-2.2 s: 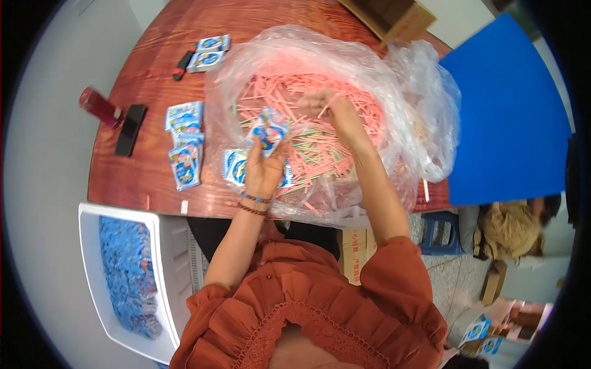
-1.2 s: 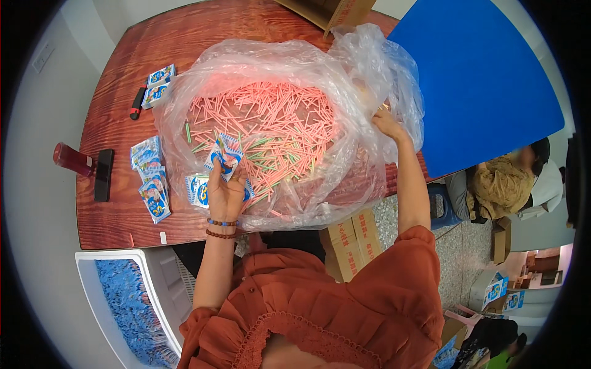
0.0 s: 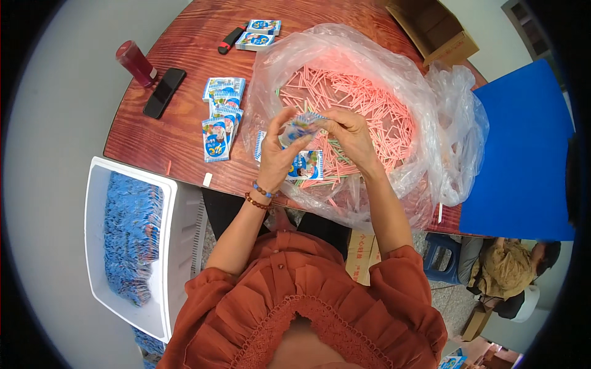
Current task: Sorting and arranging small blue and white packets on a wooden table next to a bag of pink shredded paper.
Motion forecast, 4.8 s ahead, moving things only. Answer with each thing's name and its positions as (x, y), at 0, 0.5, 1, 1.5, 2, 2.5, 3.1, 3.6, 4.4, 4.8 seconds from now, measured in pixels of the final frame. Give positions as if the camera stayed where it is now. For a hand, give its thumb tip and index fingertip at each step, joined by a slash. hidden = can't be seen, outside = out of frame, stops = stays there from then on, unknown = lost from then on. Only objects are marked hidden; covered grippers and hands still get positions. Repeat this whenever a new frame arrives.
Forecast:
blue and white packet: (301, 129) (279, 140) (256, 139) (215, 139) (219, 137) (207, 134) (213, 143) stops
blue and white packet: (306, 165) (306, 165) (306, 165) (306, 165) (306, 165) (296, 166) (301, 166) (289, 146) (286, 153) (290, 152)
left hand: (301, 133)/(294, 112) (266, 135)/(269, 125) (262, 145)/(261, 135) (223, 143)/(196, 132) (236, 143)/(199, 123) (227, 136)/(185, 120) (290, 154)/(283, 146) (280, 145)/(280, 142) stops
right hand: (320, 122)/(313, 121) (298, 126)/(294, 123) (268, 132)/(265, 131) (220, 132)/(222, 124) (234, 126)/(239, 126) (295, 145)/(296, 142) (302, 153)/(305, 146) (313, 143)/(310, 136) (302, 150)/(300, 147) (306, 146)/(300, 148)

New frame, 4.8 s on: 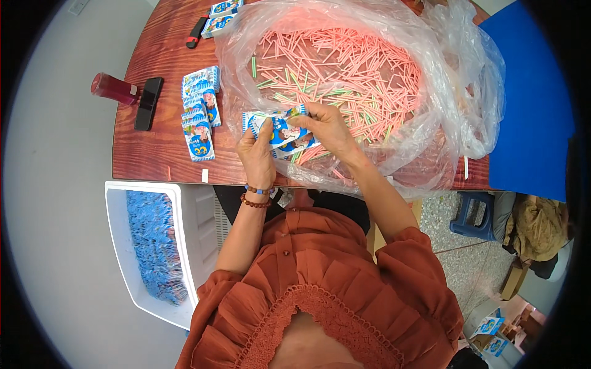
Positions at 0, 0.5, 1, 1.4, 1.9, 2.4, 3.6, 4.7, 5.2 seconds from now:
blue and white packet: (283, 128) (284, 125) (287, 130) (286, 136) (273, 135) (273, 136) (270, 133) (267, 124) (269, 124)
bunch of pink sticks: hidden hidden hidden hidden hidden (352, 53) (358, 55) (309, 102) (299, 104)
left hand: (266, 120)/(270, 121) (259, 120)/(273, 121) (263, 121)/(274, 119) (269, 124)/(280, 126) (260, 128)/(272, 132) (259, 130)/(271, 131) (260, 124)/(273, 127) (254, 117)/(265, 113) (254, 115)/(267, 114)
right hand: (293, 119)/(289, 122) (310, 123)/(309, 113) (299, 141)/(292, 125) (299, 154)/(295, 144) (372, 80)/(365, 63) (358, 71)/(351, 58) (356, 52)/(351, 56) (311, 96)/(301, 94) (291, 103)/(281, 87)

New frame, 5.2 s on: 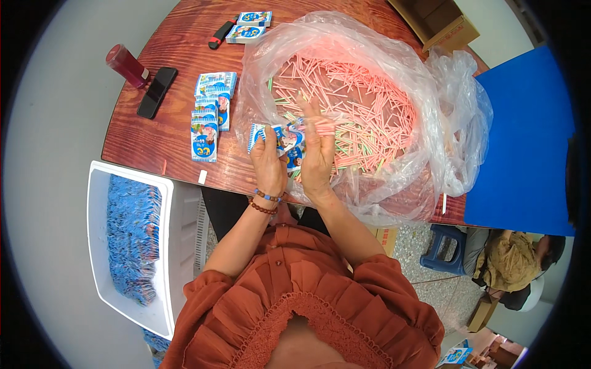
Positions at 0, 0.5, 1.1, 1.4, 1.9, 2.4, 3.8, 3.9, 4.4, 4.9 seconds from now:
blue and white packet: (284, 138) (289, 114) (225, 135) (207, 141) (205, 144) stops
blue and white packet: (295, 159) (295, 159) (295, 159) (295, 159) (296, 155) (289, 142) (288, 138) (291, 140) (275, 141) (273, 142)
left hand: (266, 127)/(279, 129) (269, 115)/(286, 107) (213, 150)/(217, 140) (221, 158)/(193, 144) (216, 155)/(190, 143) (280, 141)/(275, 135) (264, 131)/(274, 136) (267, 130)/(278, 136) (260, 134)/(270, 139) (256, 135)/(266, 137)
right hand: (311, 124)/(303, 108) (313, 107)/(310, 90) (235, 127)/(230, 129) (217, 132)/(220, 132) (308, 144)/(313, 140) (309, 130)/(308, 127) (315, 142)/(314, 128) (308, 150)/(306, 133) (359, 114)/(354, 112) (369, 103)/(383, 104)

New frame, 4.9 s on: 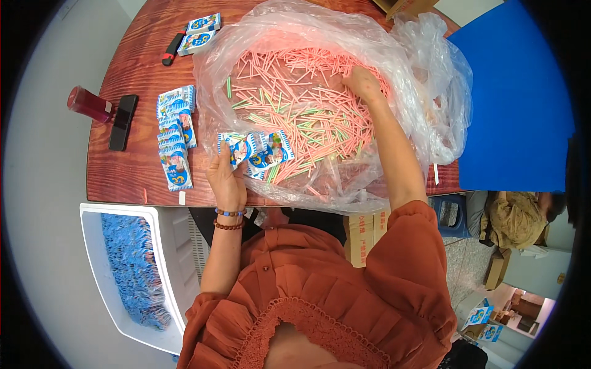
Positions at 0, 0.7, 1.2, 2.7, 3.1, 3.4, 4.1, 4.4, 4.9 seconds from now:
blue and white packet: (241, 149) (239, 151) (239, 151) (248, 142) (247, 137) (241, 130) (216, 132) (205, 146) (186, 178)
bunch of pink sticks: hidden (338, 92) (349, 83) (286, 124) hidden hidden hidden hidden hidden
left hand: (222, 146)/(234, 145) (223, 147)/(233, 144) (223, 147)/(233, 145) (232, 133)/(248, 132) (235, 129)/(250, 122) (230, 133)/(241, 122) (211, 146)/(218, 134) (206, 149)/(206, 136) (196, 177)/(192, 172)
right hand: (337, 84)/(351, 82) (338, 100)/(336, 84) (341, 77)/(337, 78) (282, 121)/(277, 116) (277, 107)/(257, 95) (290, 93)/(274, 73) (239, 121)/(234, 123) (227, 134)/(223, 135) (194, 165)/(192, 161)

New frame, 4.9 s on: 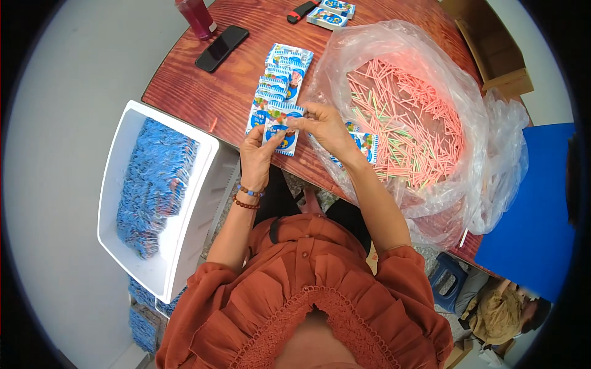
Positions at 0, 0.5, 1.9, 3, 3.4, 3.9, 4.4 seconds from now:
blue and white packet: (282, 128) (276, 134) (273, 140) (253, 116) (261, 121) stops
left hand: (282, 133)/(280, 127) (276, 139)/(273, 128) (274, 147)/(271, 136) (257, 121)/(238, 109) (259, 124)/(240, 110) (345, 134)/(337, 119) (351, 126)/(348, 125)
right hand: (290, 122)/(287, 117) (294, 114)/(290, 111) (283, 123)/(287, 126) (418, 141)/(423, 139) (369, 141)/(373, 136) (373, 131)/(373, 129) (369, 130)/(367, 125)

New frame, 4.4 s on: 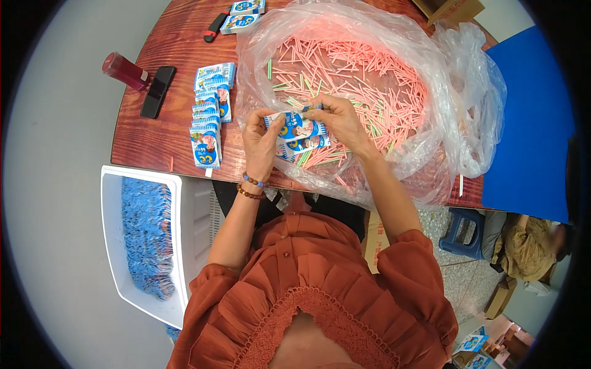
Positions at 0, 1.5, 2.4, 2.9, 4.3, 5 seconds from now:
bunch of pink and green sticks: hidden hidden hidden (392, 115) (398, 95) (396, 95)
left hand: (286, 119)/(284, 119) (277, 121)/(287, 122) (275, 126)/(283, 125) (276, 128)/(283, 127) (277, 127)/(283, 123) (283, 118)/(293, 123)
right hand: (308, 115)/(304, 111) (302, 148)/(294, 129) (377, 125)/(396, 119) (383, 125)/(392, 116) (390, 99)/(386, 91) (397, 91)/(389, 84)

